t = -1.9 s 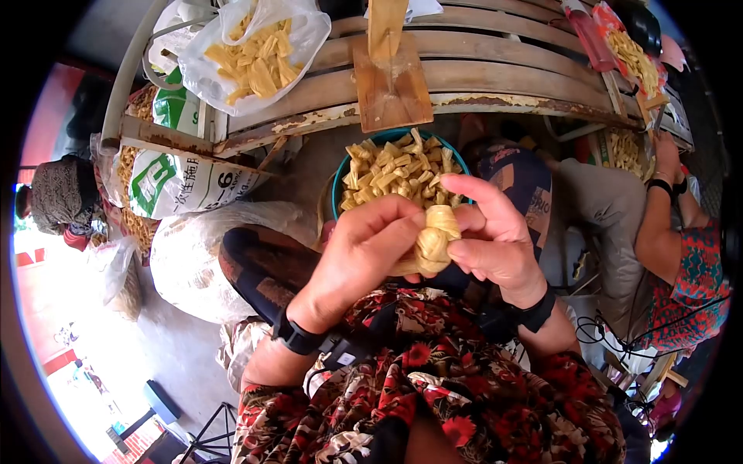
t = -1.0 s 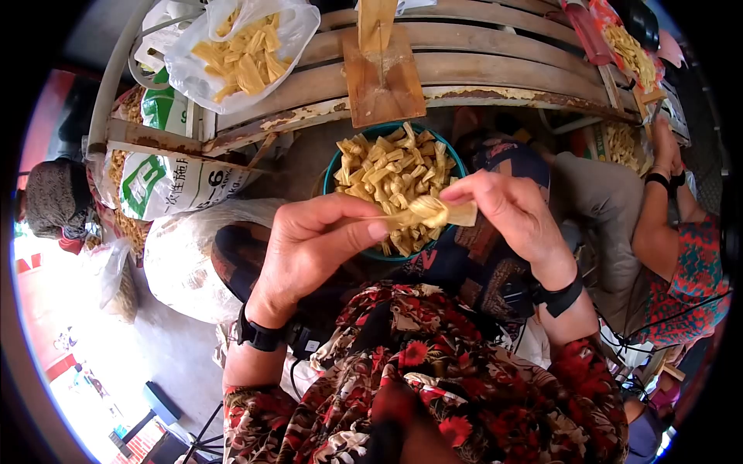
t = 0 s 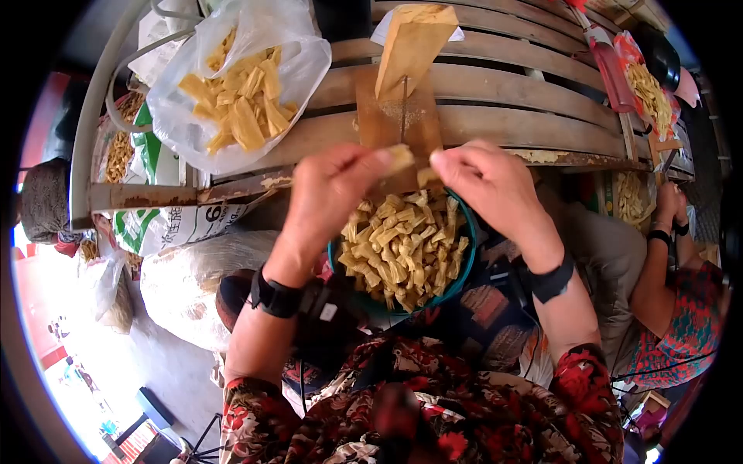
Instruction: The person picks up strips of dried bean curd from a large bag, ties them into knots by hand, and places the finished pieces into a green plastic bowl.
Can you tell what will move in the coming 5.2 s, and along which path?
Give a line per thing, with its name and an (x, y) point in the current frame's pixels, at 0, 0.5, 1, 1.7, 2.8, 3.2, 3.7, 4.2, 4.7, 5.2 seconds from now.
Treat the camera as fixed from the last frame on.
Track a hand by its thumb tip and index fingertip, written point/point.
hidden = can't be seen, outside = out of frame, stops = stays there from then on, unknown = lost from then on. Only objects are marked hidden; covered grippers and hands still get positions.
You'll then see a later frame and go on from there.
long dried bean curd strip: (398, 159) (406, 394) (415, 308) (449, 326) (403, 168) (391, 154) (407, 396) (425, 328) (429, 362) (432, 347)
left hand: (387, 158)/(377, 170) (422, 338)/(427, 304) (419, 314)/(415, 294) (448, 345)/(435, 341) (366, 171)/(358, 163) (374, 161)/(365, 158) (417, 345)/(416, 312) (410, 327)/(414, 316) (426, 368)/(441, 359) (391, 354)/(387, 344)
right hand: (437, 161)/(447, 166) (441, 409)/(427, 391) (442, 330)/(452, 285) (455, 351)/(457, 348) (438, 169)/(442, 171) (432, 165)/(444, 161) (443, 418)/(420, 399) (445, 346)/(455, 306) (457, 360)/(456, 314) (490, 349)/(473, 360)

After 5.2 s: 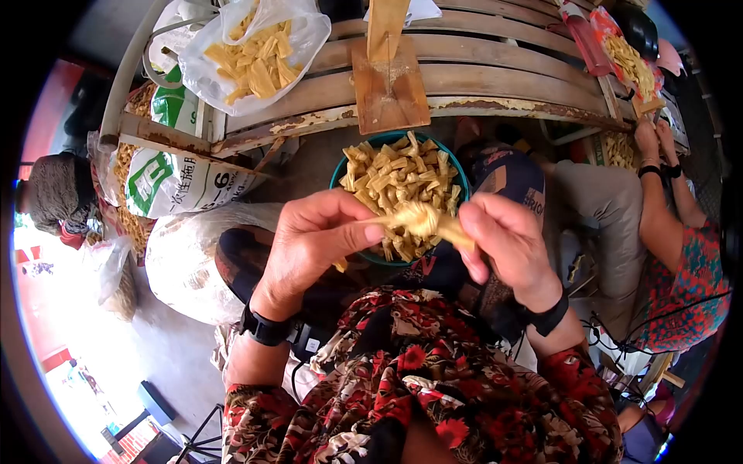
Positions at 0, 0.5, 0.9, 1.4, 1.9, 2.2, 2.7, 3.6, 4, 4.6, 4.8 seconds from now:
long dried bean curd strip: (418, 219) (390, 207) (387, 76) (437, 118) (423, 234) (414, 201) (406, 222) (393, 196) (390, 80) (450, 127) (400, 280)
left hand: (379, 233)/(375, 224) (364, 207)/(359, 199) (367, 79)/(355, 80) (374, 186)/(389, 169) (412, 224)/(419, 197) (404, 213)/(405, 194) (400, 228)/(413, 240) (363, 203)/(369, 185) (371, 79)/(361, 81) (379, 181)/(393, 194) (404, 221)/(418, 195)
right hand: (474, 210)/(463, 239) (413, 210)/(425, 232) (405, 70)/(414, 75) (510, 76)/(483, 87) (445, 203)/(433, 225) (426, 222)/(436, 174) (438, 214)/(434, 178) (422, 189)/(434, 233) (408, 75)/(421, 85) (541, 85)/(516, 89) (436, 261)/(432, 249)

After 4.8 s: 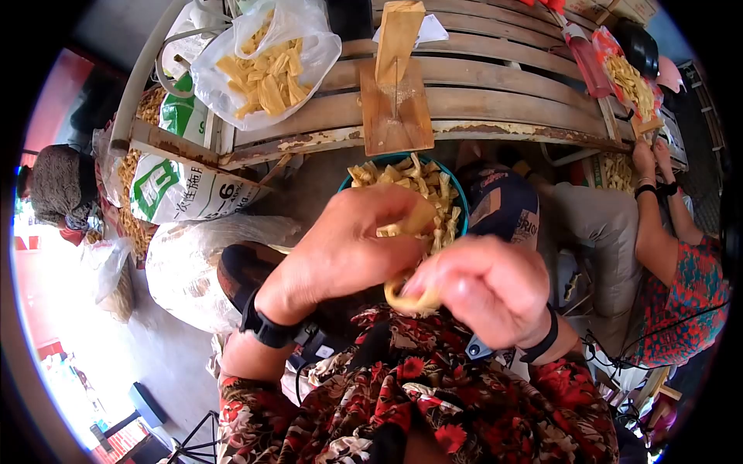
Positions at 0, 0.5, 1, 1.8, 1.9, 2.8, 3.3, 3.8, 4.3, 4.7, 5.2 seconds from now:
long dried bean curd strip: (404, 299) (414, 218) (420, 250) (436, 249) (422, 238) (399, 119) (407, 118) (414, 243) (437, 239) (451, 297) (471, 318)
left hand: (408, 245)/(422, 220) (407, 223)/(404, 207) (419, 235)/(435, 256) (390, 263)/(390, 232) (375, 243)/(378, 226) (373, 118)/(365, 118) (409, 127)/(407, 123) (388, 230)/(401, 195) (428, 261)/(430, 240) (447, 292)/(450, 304) (427, 337)/(424, 322)
right hand: (438, 284)/(435, 273) (446, 231)/(450, 189) (448, 241)/(440, 202) (482, 243)/(469, 271) (471, 241)/(461, 269) (425, 115)/(435, 125) (419, 118)/(412, 125) (466, 214)/(444, 225) (454, 259)/(462, 203) (483, 286)/(481, 244) (519, 315)/(492, 323)

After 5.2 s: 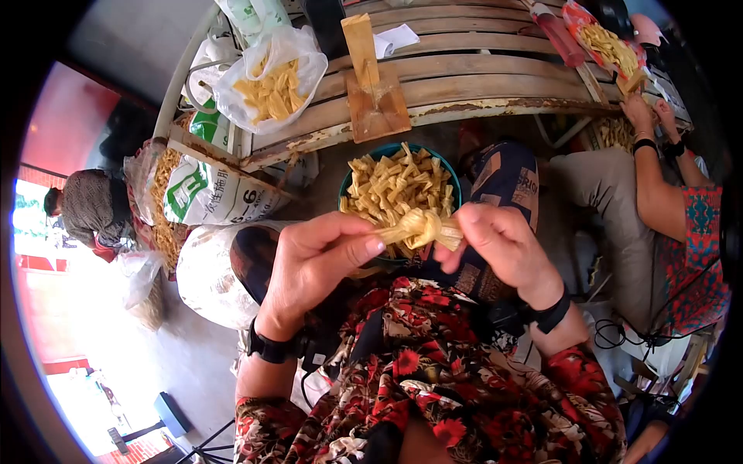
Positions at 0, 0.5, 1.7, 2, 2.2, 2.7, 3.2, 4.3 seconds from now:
long dried bean curd strip: (418, 229) (390, 265) (383, 96) (351, 175) (365, 187) (381, 193) (382, 176) (387, 198)
left hand: (379, 247)/(377, 237) (351, 267)/(347, 251) (332, 139)/(346, 145) (333, 182)/(344, 154) (353, 177)/(358, 155) (363, 171)/(380, 166) (378, 186)/(372, 193) (365, 193)/(374, 191)
right hand: (460, 217)/(449, 242) (427, 282)/(442, 294) (430, 61)/(418, 74) (384, 154)/(382, 172) (373, 161)/(375, 180) (393, 174)/(378, 143) (378, 199)/(403, 212) (407, 180)/(387, 179)

